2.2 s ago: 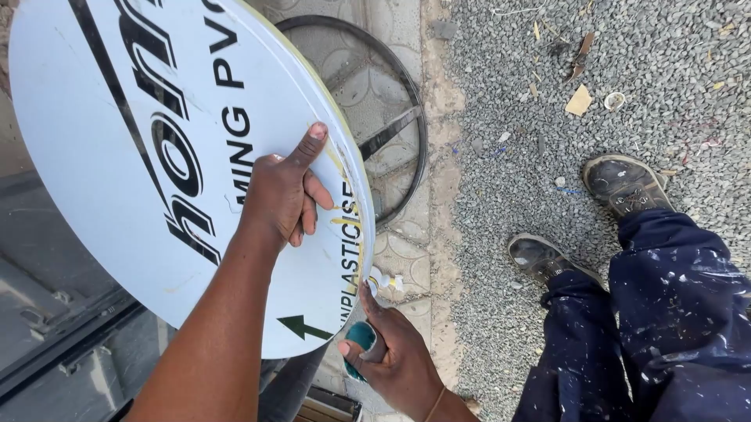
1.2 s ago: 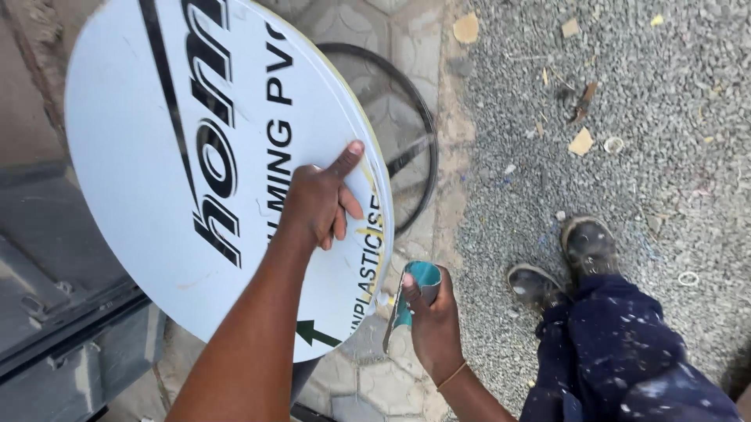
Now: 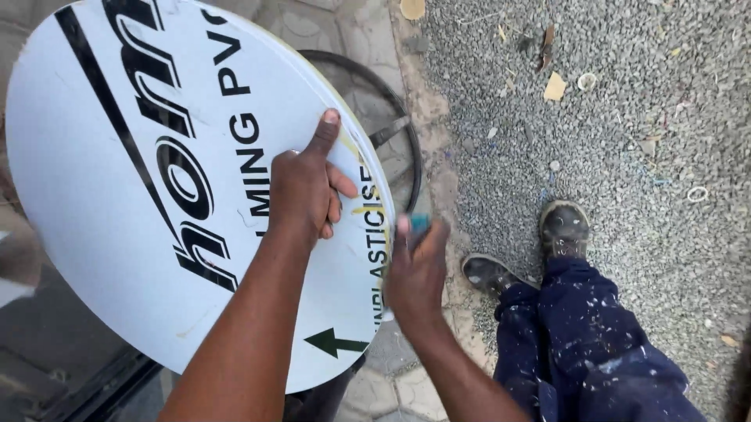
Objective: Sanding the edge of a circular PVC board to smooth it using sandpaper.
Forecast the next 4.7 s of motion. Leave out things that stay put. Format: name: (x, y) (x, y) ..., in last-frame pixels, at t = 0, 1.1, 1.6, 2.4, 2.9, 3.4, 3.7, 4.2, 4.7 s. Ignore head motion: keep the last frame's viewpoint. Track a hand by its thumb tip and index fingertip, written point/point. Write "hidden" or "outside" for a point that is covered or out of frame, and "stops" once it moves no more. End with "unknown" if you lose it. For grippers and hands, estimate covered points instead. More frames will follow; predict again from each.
teal-backed folded sandpaper: (413, 232) (402, 218) (391, 206) (428, 293) (420, 282) (449, 243) (422, 258) (424, 273) (456, 238)
left hand: (322, 108)/(350, 187) (329, 117)/(350, 196) stops
right hand: (404, 221)/(410, 228) (377, 233)/(421, 202) (360, 222)/(403, 185) (399, 301)/(431, 268) (399, 271)/(404, 264) (429, 227)/(429, 239) (403, 247)/(401, 244) (407, 269)/(414, 272) (452, 211)/(450, 216)

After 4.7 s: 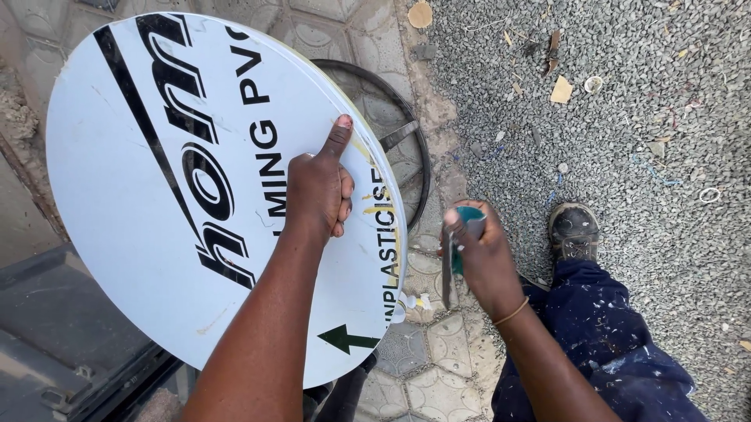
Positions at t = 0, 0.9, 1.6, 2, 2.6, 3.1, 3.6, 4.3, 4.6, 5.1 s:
teal-backed folded sandpaper: (461, 237) (392, 224) (406, 269) (400, 229) (379, 291) (398, 249) (462, 197) (420, 194) (415, 188) (414, 181)
right hand: (456, 210)/(455, 215) (377, 216)/(400, 205) (380, 248)/(411, 238) (381, 221)/(406, 207) (365, 292)/(383, 241) (373, 251)/(386, 193) (447, 167)/(442, 173) (400, 182)/(413, 192) (389, 183)/(409, 186) (384, 179)/(406, 180)

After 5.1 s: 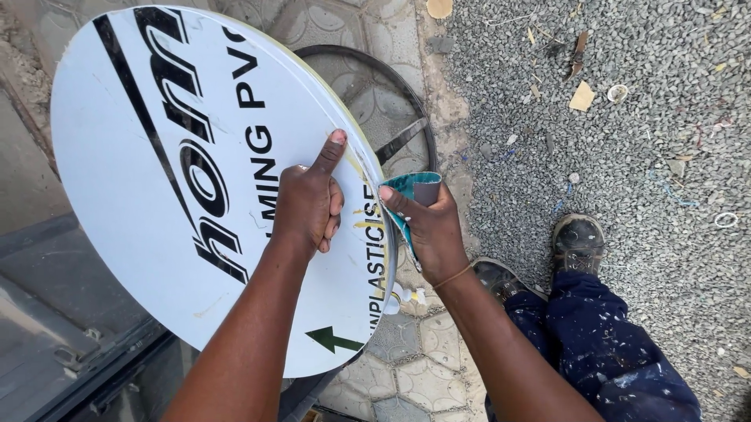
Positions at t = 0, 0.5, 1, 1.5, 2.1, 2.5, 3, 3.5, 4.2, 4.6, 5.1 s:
teal-backed folded sandpaper: (412, 197) (413, 215) (410, 195) (418, 215) (414, 206) (417, 217) (415, 199) (408, 192) (437, 237) (391, 269) (383, 241)
left hand: (331, 131)/(334, 211) (326, 131)/(334, 211) (339, 143)/(334, 219) (374, 188)/(343, 229) (369, 189)/(338, 223) (369, 188)/(337, 223) (369, 185)/(339, 223) (354, 153)/(335, 220) (355, 157)/(338, 217) (355, 151)/(335, 207) (353, 148)/(333, 199)
right hand: (381, 195)/(404, 193) (380, 208)/(403, 204) (376, 192)/(401, 188) (381, 209)/(410, 204) (380, 202)/(407, 199) (381, 210)/(406, 208) (378, 198)/(407, 194) (374, 189)/(400, 188) (415, 223)/(429, 231) (368, 269)/(381, 212) (360, 248)/(377, 186)

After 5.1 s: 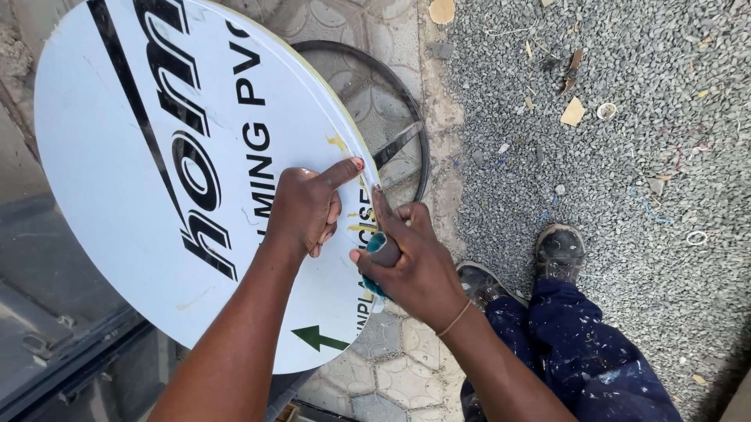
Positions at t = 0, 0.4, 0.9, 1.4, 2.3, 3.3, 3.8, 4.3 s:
teal-backed folded sandpaper: (381, 253) (434, 241) (424, 230) (439, 226) (406, 212) (409, 222) (408, 205) (403, 184)
right hand: (358, 260)/(377, 197) (401, 238)/(415, 210) (439, 204)/(427, 208) (439, 204)/(420, 200) (378, 211)/(395, 210) (380, 213)/(394, 212) (380, 207)/(396, 202) (376, 185)/(390, 180)

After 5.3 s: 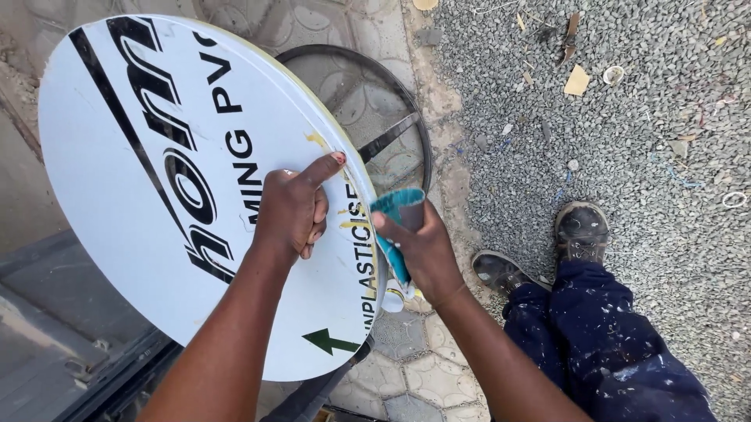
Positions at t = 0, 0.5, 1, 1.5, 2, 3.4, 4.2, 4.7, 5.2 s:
teal-backed folded sandpaper: (398, 217) (402, 219) (393, 197) (435, 239) (372, 259) (375, 204) (394, 241) (422, 213) (403, 188)
left hand: (334, 155)/(320, 218) (323, 135)/(321, 216) stops
right hand: (364, 208)/(387, 199) (370, 211)/(388, 209) (358, 193)/(380, 186) (411, 233)/(417, 236) (348, 269)/(365, 194) (357, 194)/(368, 194) (380, 249)/(367, 207) (408, 180)/(410, 185) (392, 170)/(398, 179)

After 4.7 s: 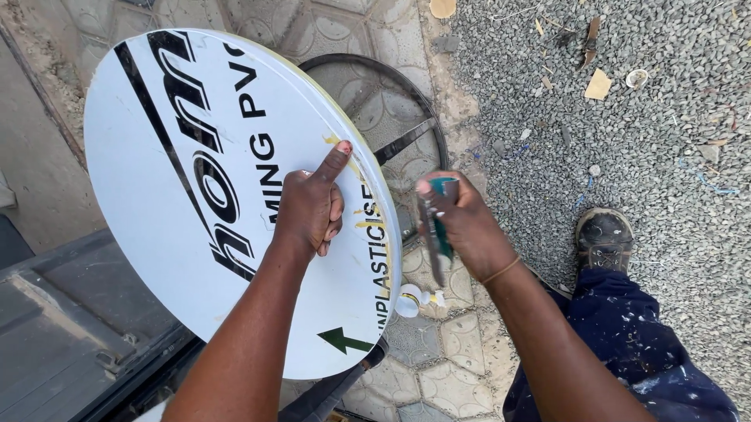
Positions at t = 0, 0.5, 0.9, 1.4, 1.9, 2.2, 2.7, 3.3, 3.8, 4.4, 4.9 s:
teal-backed folded sandpaper: (437, 216) (418, 190) (419, 199) (413, 201) (406, 197) (404, 185) (408, 203) (397, 169) (400, 184) (397, 173) (389, 154)
right hand: (423, 182)/(426, 188) (408, 173)/(413, 182) (397, 192)/(415, 187) (381, 189)/(404, 189) (375, 182)/(396, 184) (372, 174)/(399, 175) (370, 187)/(399, 187) (360, 166)/(393, 161) (362, 176)/(399, 169) (363, 161)/(397, 160) (355, 150)/(390, 147)

